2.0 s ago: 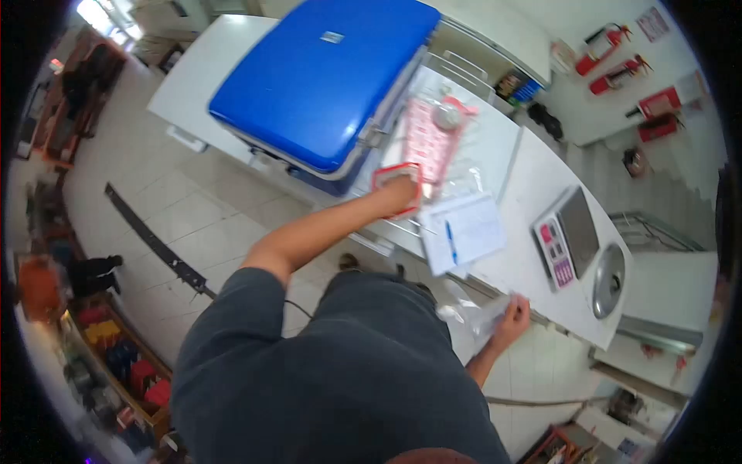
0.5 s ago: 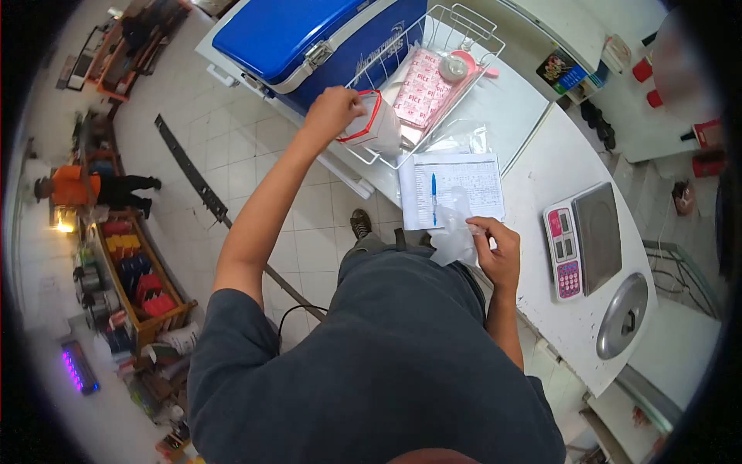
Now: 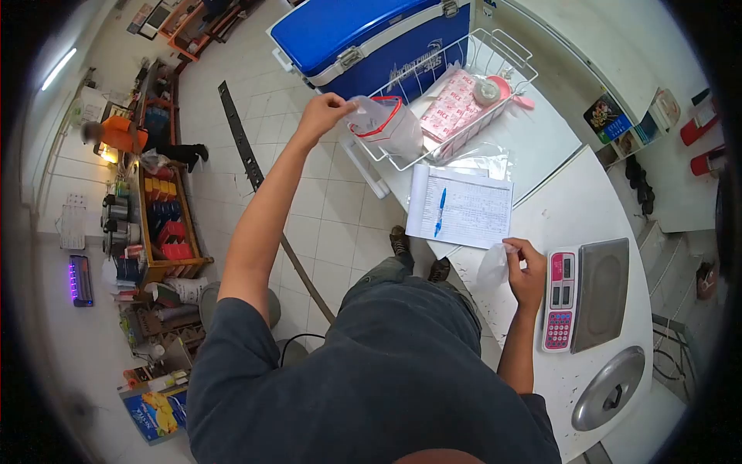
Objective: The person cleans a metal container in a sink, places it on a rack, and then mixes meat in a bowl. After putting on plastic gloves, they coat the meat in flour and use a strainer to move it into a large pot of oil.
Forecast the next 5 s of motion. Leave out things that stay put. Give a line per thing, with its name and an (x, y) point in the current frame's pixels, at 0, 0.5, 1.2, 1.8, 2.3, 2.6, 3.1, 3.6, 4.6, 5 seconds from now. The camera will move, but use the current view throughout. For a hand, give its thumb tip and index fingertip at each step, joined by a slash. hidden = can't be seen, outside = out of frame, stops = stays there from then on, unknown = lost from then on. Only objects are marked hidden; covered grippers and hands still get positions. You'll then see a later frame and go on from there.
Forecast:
clear plastic glove: (493, 269) (460, 264) (259, 215) (185, 215) (171, 206) (171, 243) (231, 358) (267, 441) outside outside
clear plastic glove: (368, 114) (339, 114) (230, 194) (190, 243) (178, 225) (198, 280) (245, 367) (273, 437) outside outside
left hand: (354, 108)/(349, 109) (301, 98)/(324, 102) (214, 209)/(217, 192) (182, 223)/(183, 217) (167, 216)/(170, 219) (172, 252)/(173, 256) (237, 367)/(239, 367) (264, 440)/(269, 439) outside outside
right hand: (510, 248)/(507, 242) (473, 246)/(470, 241) (255, 198)/(257, 196) (180, 196)/(180, 201) (169, 187)/(169, 189) (172, 237)/(169, 239) (227, 346)/(228, 342) (271, 439)/(266, 436) outside outside

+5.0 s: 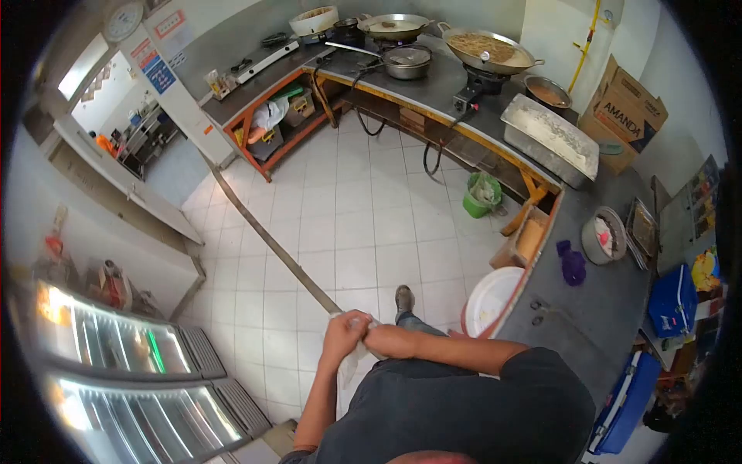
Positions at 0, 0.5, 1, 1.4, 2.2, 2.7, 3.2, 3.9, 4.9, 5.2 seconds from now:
metal mesh skimmer: (403, 59) (403, 59) (403, 59) (403, 59) (403, 59) (403, 59) (403, 59) (403, 59) (427, 20) (409, 29)
clear plastic glove: (354, 328) (357, 150) (366, 73) (379, 60) (383, 45) (360, 42) (350, 23) hidden hidden hidden
clear plastic glove: (351, 374) hidden hidden hidden hidden hidden hidden (331, 28) (319, 53) (317, 50)
left hand: (368, 317)/(367, 317) (367, 157)/(364, 156) (354, 81)/(356, 77) (372, 63)/(375, 61) (368, 48)/(371, 49) (342, 46)/(345, 46) (345, 39)/(350, 37) (336, 26)/(339, 27) (334, 45)/(334, 51) (331, 42)/(331, 47)
right hand: (372, 343)/(374, 342) (356, 158)/(350, 159) (378, 71)/(375, 77) (393, 60)/(385, 65) (397, 45)/(397, 46) (366, 41)/(376, 37) (344, 9)/(361, 6) (361, 31)/(373, 33) (416, 22)/(419, 22) (394, 25)/(394, 25)

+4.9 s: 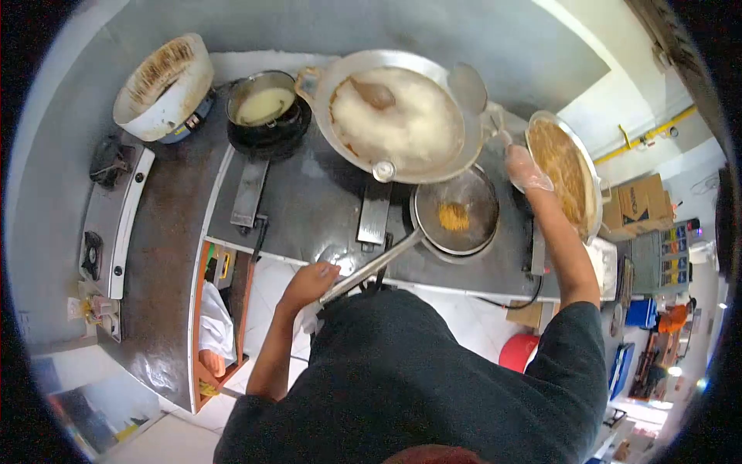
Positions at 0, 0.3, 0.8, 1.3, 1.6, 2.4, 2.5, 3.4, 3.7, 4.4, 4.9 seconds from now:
metal mesh skimmer: (467, 88) (437, 116) (352, 90) (448, 71) (442, 118) (349, 91) (370, 86) (390, 125) (352, 117) (486, 204) (504, 193)
clear plastic glove: (315, 311) (318, 323) (319, 335) (317, 335) (315, 329) (308, 330) (307, 330) (305, 324) (306, 327) (305, 315) (304, 320)
left hand: (337, 270)/(332, 272) (330, 274)/(327, 276) (326, 282)/(323, 283) (323, 278)/(322, 279) (326, 275)/(323, 276) (314, 283)/(312, 281) (313, 284)/(311, 283) (308, 280)/(309, 279) (307, 283)/(308, 282) (323, 271)/(322, 272) (326, 273)/(324, 273)
right hand: (510, 161)/(505, 146) (465, 166)/(447, 148) (412, 135)/(400, 124) (504, 131)/(497, 127) (491, 160)/(490, 154) (421, 155)/(408, 137) (439, 150)/(428, 134) (448, 178)/(436, 163) (432, 178)/(420, 163) (495, 301)/(499, 276) (493, 296)/(501, 272)

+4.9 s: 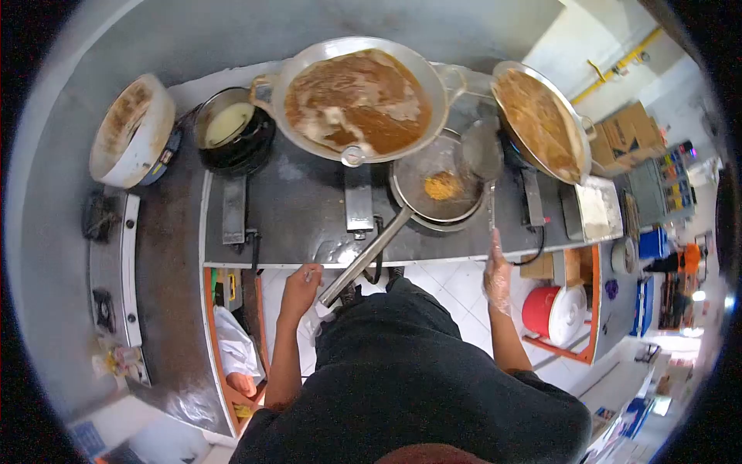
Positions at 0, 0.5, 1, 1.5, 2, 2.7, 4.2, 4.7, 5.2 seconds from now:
metal mesh skimmer: (482, 151) (412, 70) (336, 113) (335, 68) (402, 109) (334, 117) (404, 77) (341, 100) (325, 82)
clear plastic glove: (310, 320) (312, 331) (320, 337) (313, 328) (316, 321) (312, 326) (314, 322) (310, 323) (296, 333)
left hand: (319, 269)/(319, 270) (302, 291)/(302, 290) (298, 309)/(300, 307) (295, 294)/(296, 293) (305, 285)/(306, 284) (297, 292)/(299, 291) (304, 280)/(305, 280) (296, 291)/(297, 289) (287, 289)/(287, 287)
right hand: (493, 256)/(496, 231) (460, 118)/(453, 109) (391, 134)/(379, 126) (414, 117)/(400, 101) (476, 153)/(462, 139) (417, 143)/(404, 135) (465, 119)/(457, 113) (388, 136)/(376, 127) (401, 149)/(391, 135)

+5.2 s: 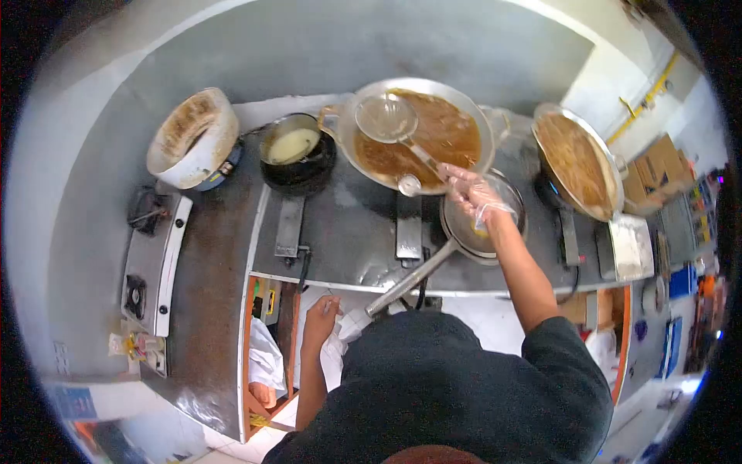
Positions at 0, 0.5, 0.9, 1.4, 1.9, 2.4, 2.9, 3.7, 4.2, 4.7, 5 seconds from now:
metal mesh skimmer: (386, 118) (517, 200) (486, 228) stops
clear plastic glove: (339, 342) (342, 297) (482, 325) (599, 367) (634, 355) (664, 296) (661, 276) (668, 257) (669, 256) (659, 249) (648, 243)
left hand: (337, 300)/(337, 298) (346, 273)/(348, 259) (483, 325)/(488, 298) (603, 360)/(609, 348) (636, 336)/(633, 339) (657, 298)/(656, 293) (659, 275)/(662, 273) (666, 257)/(663, 252) (672, 256)/(666, 244) (658, 248)/(652, 237) (647, 245)/(644, 239)
right hand: (454, 180)/(446, 168) (535, 292)/(536, 272) (509, 316)/(516, 296) (602, 369)/(599, 368) (645, 356)/(643, 356) (668, 297)/(668, 299) (664, 279)/(663, 273) (671, 267)/(673, 262) (668, 272)/(671, 264) (661, 274)/(663, 270) (652, 259)/(651, 257)

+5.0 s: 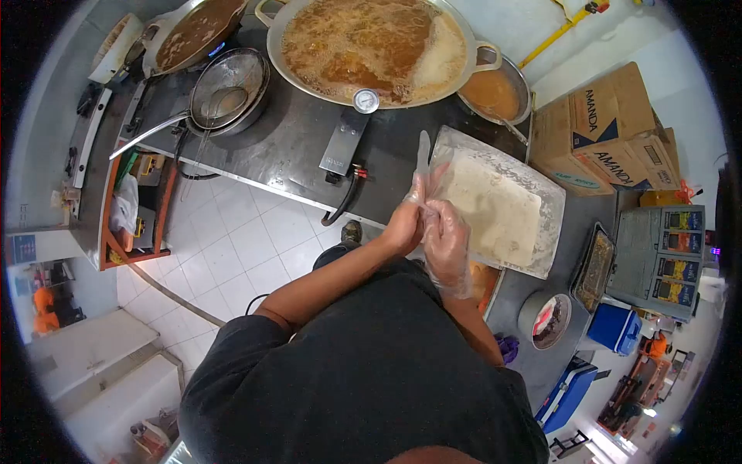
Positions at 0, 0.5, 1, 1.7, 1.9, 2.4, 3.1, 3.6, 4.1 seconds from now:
metal mesh skimmer: (227, 102) (227, 102) (227, 102) (227, 102) (227, 102) (227, 102) (227, 102) (226, 94) (231, 64)
clear plastic glove: (430, 174) (429, 161) (486, 189) (503, 206) (456, 200) (213, 185) (90, 191) hidden hidden
left hand: (415, 173)/(448, 170) (414, 169)/(428, 146) (473, 162)/(486, 165) (492, 172)/(508, 163) (434, 170)/(464, 153) (194, 180)/(217, 146) (73, 208)/(77, 174) (128, 189)/(148, 176) (143, 166)/(161, 157)
right hand: (429, 214)/(426, 207) (400, 194)/(401, 189) (452, 230)/(458, 212) (501, 250)/(496, 251) (461, 254)/(459, 254) (232, 232)/(218, 230) (118, 193)/(115, 184) (199, 164)/(208, 161) (223, 143)/(235, 125)

